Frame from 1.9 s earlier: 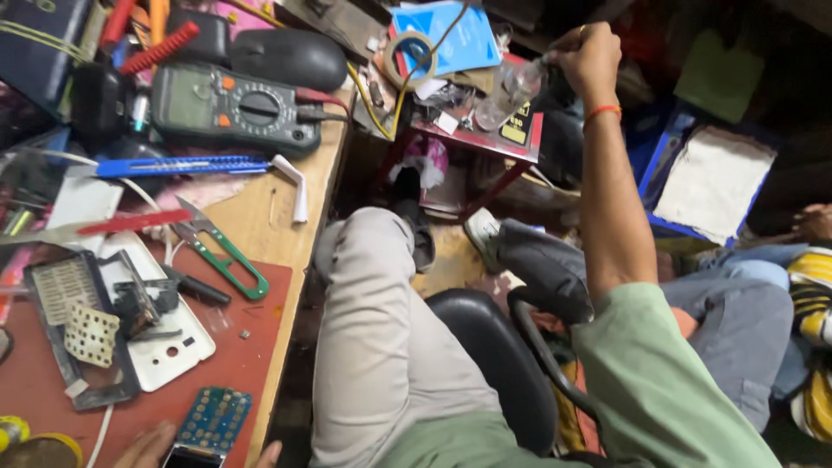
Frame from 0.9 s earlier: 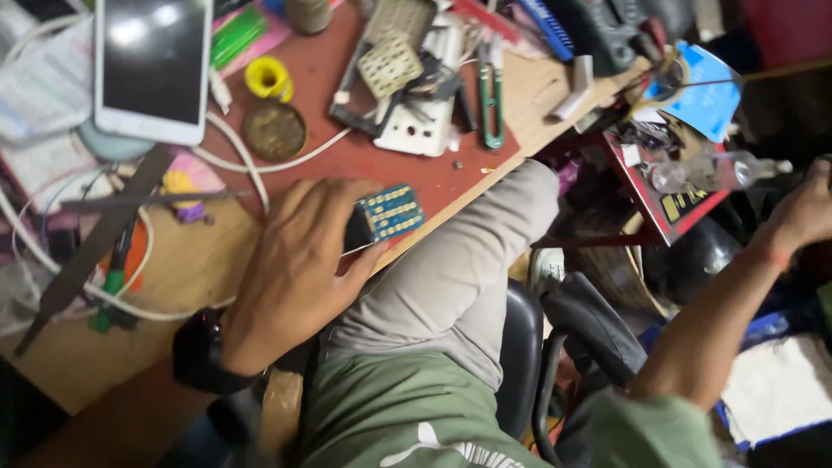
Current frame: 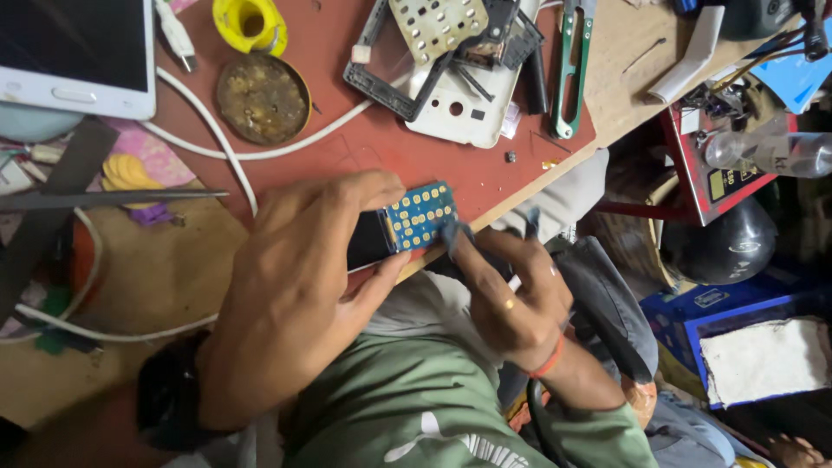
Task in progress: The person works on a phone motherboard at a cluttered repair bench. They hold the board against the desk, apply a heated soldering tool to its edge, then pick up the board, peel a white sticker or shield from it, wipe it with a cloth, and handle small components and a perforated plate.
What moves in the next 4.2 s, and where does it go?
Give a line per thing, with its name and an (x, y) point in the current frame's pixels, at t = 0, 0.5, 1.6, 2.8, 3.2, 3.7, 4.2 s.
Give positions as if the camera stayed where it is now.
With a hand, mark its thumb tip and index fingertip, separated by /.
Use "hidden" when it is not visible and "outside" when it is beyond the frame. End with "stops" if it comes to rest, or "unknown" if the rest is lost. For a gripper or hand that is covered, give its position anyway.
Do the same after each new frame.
blue-grey cloth: (465, 244) (463, 250) (460, 250) (472, 246) (466, 236) (521, 282) outside
left hand: (406, 260)/(391, 185) (408, 254)/(391, 185) (406, 255)/(387, 188) (406, 257)/(383, 189) (400, 255)/(384, 184) (406, 259)/(397, 186) (398, 255)/(399, 168)
right hand: (486, 264)/(461, 235) (479, 266)/(457, 242) (462, 261)/(454, 230) (477, 267)/(454, 229) (464, 258)/(444, 211) (572, 262)/(566, 235) (598, 38)/outside

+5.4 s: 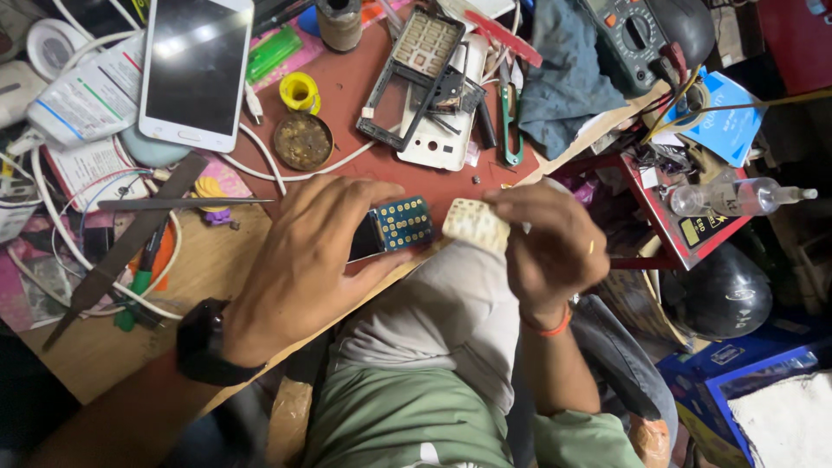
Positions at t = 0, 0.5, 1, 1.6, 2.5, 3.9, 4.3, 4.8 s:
blue phone motherboard with screen: (383, 229) (387, 231) (374, 231) (374, 231) (374, 231) (376, 224) (375, 225) (386, 202)
blue-grey cloth: (566, 78) (566, 78) (566, 78) (566, 78) (609, 71) (418, 265) (464, 275) (561, 48)
white perforated keypad sticker: (476, 225) (450, 255) (460, 266) (458, 324) (353, 164) (379, 169) (383, 170) (419, 221)
left hand: (404, 261)/(394, 196) (409, 258)/(402, 222) (309, 195)/(274, 134) (420, 338)/(429, 330) (347, 186)/(327, 177) (365, 187)/(350, 172) (366, 190)/(350, 171) (381, 237)/(389, 218)
right hand: (496, 207)/(509, 201) (483, 241)/(499, 252) (484, 253)/(498, 264) (473, 302)/(489, 311) (667, 67)/(697, 42) (432, 280)/(401, 220) (505, 265)/(478, 219) (513, 192)/(539, 164)

